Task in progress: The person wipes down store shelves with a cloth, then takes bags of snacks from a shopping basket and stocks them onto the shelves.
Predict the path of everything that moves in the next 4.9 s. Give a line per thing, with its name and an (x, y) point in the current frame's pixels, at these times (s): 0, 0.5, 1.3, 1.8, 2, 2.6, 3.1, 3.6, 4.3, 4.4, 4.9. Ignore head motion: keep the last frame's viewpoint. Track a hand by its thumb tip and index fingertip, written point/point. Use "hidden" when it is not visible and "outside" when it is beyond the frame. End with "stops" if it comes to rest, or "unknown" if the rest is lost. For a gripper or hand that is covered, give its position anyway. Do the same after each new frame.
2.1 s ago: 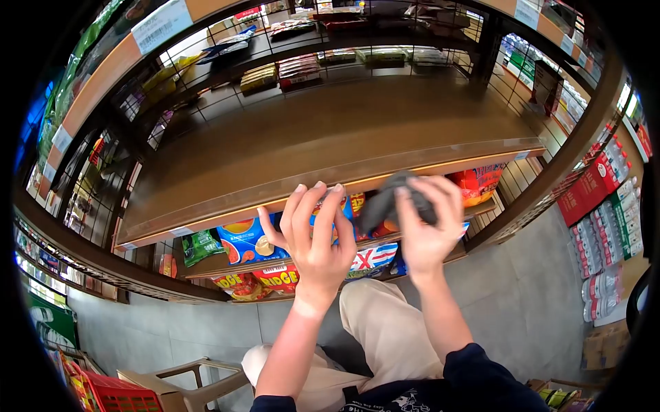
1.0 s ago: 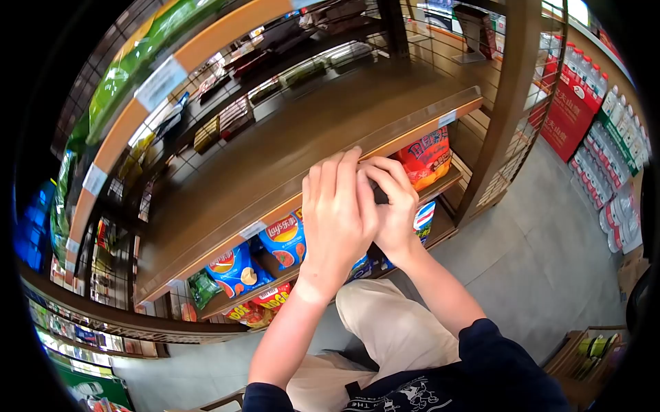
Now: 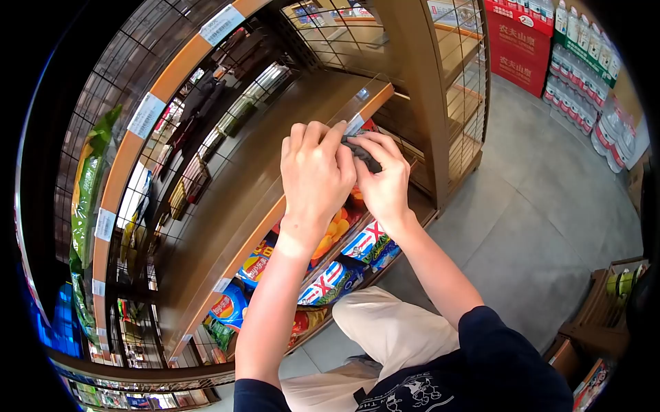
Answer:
dark gray cloth: (361, 152) (363, 141) (374, 151) (148, 355) (148, 351) (164, 352) (165, 353) (165, 352) (167, 349) (168, 348) (166, 339)
left hand: (337, 147)/(341, 127) (342, 152)/(342, 132) (321, 239)/(277, 201) (176, 370)/(174, 372) (181, 370)/(178, 373) (175, 364)/(169, 366) (175, 361)/(168, 365) (173, 343)/(168, 360) (169, 335)/(170, 361) (169, 337)/(169, 361) (170, 340)/(159, 353)
right hand: (355, 155)/(356, 140) (373, 129)/(372, 117) (397, 142)/(406, 110) (139, 357)/(132, 341) (138, 357)/(133, 336) (161, 363)/(164, 347) (167, 356)/(165, 345) (166, 356)/(168, 345) (167, 351)/(168, 338) (168, 350)/(167, 337) (172, 344)/(172, 334)

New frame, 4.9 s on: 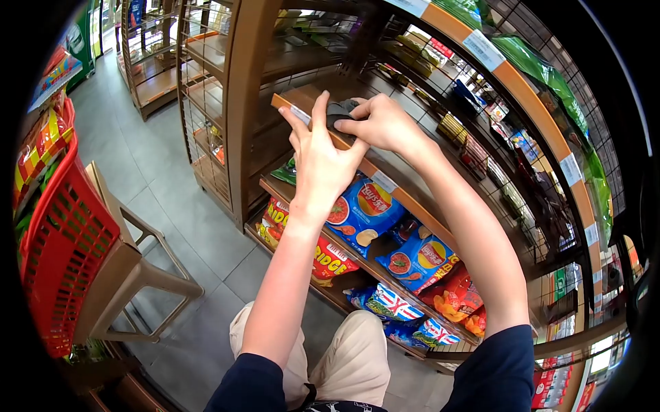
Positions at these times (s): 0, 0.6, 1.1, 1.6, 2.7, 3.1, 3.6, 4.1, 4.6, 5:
dark gray cloth: (341, 113) (362, 126) (392, 154) (445, 198) (465, 218) (481, 238) (498, 258) (502, 262) (512, 279) (521, 288)
left hand: (365, 138)/(323, 95) (354, 131)/(317, 102) (380, 180)/(322, 98) (380, 177)/(326, 100) (454, 249)/(451, 200) (473, 262)/(480, 211) (478, 261)/(486, 218) (486, 280)/(498, 258) (501, 299)/(514, 275) (515, 319)/(525, 291)
right hand: (339, 127)/(348, 125) (361, 142)/(366, 138) (397, 170)/(396, 166) (443, 214)/(440, 204) (467, 236)/(465, 227) (482, 254)/(479, 245) (497, 271)/(496, 264) (502, 277)/(500, 269) (512, 292)/(512, 284) (520, 302)/(519, 295)

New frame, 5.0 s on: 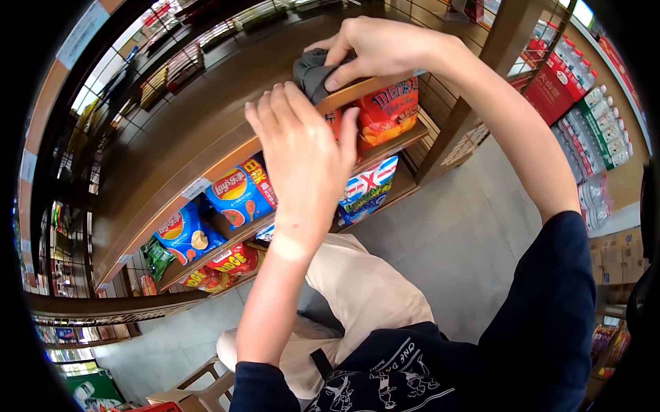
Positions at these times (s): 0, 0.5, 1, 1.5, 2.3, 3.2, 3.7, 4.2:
dark gray cloth: (313, 72) (380, 49) (382, 48) (388, 49) (443, 27) (139, 289) (153, 319) (233, 326)
left hand: (352, 111)/(291, 84) (340, 113)/(296, 90) (420, 113)/(425, 58) (423, 114)/(425, 62) (410, 114)/(417, 62) (155, 302)/(121, 319) (158, 324)/(153, 324) (233, 347)/(226, 341)
right hand: (338, 82)/(331, 74) (399, 61)/(396, 56) (395, 63)/(395, 55) (406, 64)/(401, 51) (467, 20)/(454, 14) (146, 277)/(127, 281) (147, 319)/(143, 315) (235, 303)/(230, 304)

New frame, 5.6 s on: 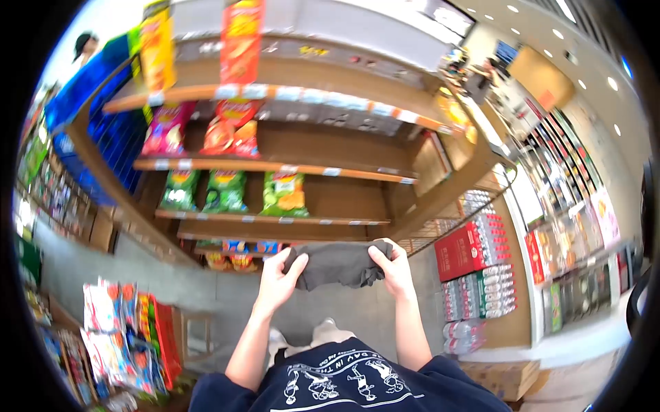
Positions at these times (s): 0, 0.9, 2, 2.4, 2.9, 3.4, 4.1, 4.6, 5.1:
dark gray cloth: (336, 264) (496, 158) (490, 154) stops
white Oishi shrimp flakes bag: (103, 348) (103, 348) (103, 348) (103, 348) (103, 348) (103, 348) (109, 353) (99, 362) (122, 284)
left hand: (305, 257)/(303, 263) (487, 126)/(480, 109) (365, 191)/(365, 182) (184, 300)/(199, 311) (170, 351)/(187, 354) (201, 390)/(188, 381) (118, 370)/(123, 377) (109, 376)/(109, 382) (124, 317)/(101, 312)
right hand: (370, 250)/(369, 249) (522, 153)/(537, 141) (439, 192)/(437, 188) (241, 271)/(238, 278) (182, 315)/(190, 316) (160, 309)/(169, 308) (99, 334)/(101, 322) (95, 341)/(98, 338) (147, 295)/(146, 280)

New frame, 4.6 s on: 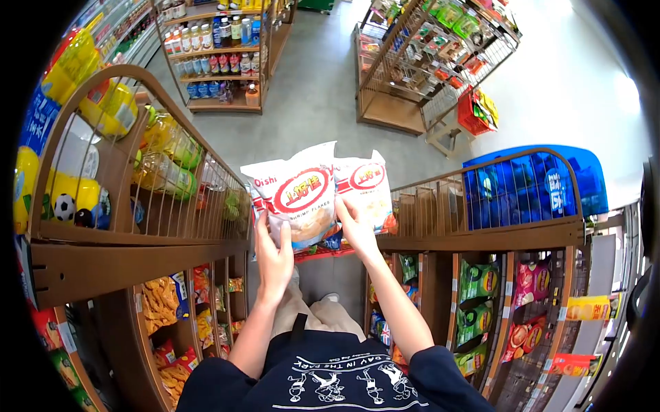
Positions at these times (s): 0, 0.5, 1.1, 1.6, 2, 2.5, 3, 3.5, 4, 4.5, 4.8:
white Oishi shrimp flakes bag: (297, 198) (448, 315) outside outside outside (407, 404) (426, 399) (441, 389) (446, 383) (443, 386) (440, 389)
left hand: (285, 225)/(267, 211) (421, 328)/(429, 302) outside outside outside/(415, 408) (402, 393)/(416, 393) (417, 390)/(428, 388) (436, 384)/(445, 379) (449, 383)/(455, 371) (444, 383)/(449, 371) (430, 385)/(431, 382)
right hand: (335, 203)/(331, 197) (430, 332)/(435, 315) outside outside outside (397, 409)/(407, 408) (417, 400)/(424, 402) (440, 395)/(440, 395) (443, 388)/(442, 389) (437, 391)/(439, 394) (429, 396)/(430, 395)

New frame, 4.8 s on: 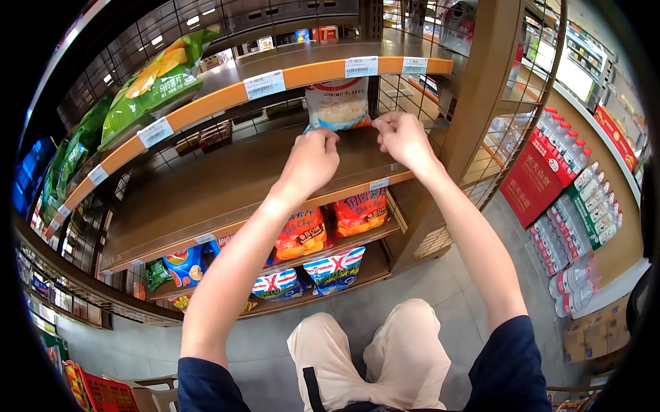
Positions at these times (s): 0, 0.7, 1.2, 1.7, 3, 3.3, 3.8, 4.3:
left hand: (332, 138)/(332, 137) (341, 147)/(334, 168) (300, 152)/(323, 166) (209, 11)/(234, 40) unknown
right hand: (375, 122)/(377, 122) (385, 126)/(395, 142) (477, 155)/(530, 175) (406, 16)/(498, 15) unknown

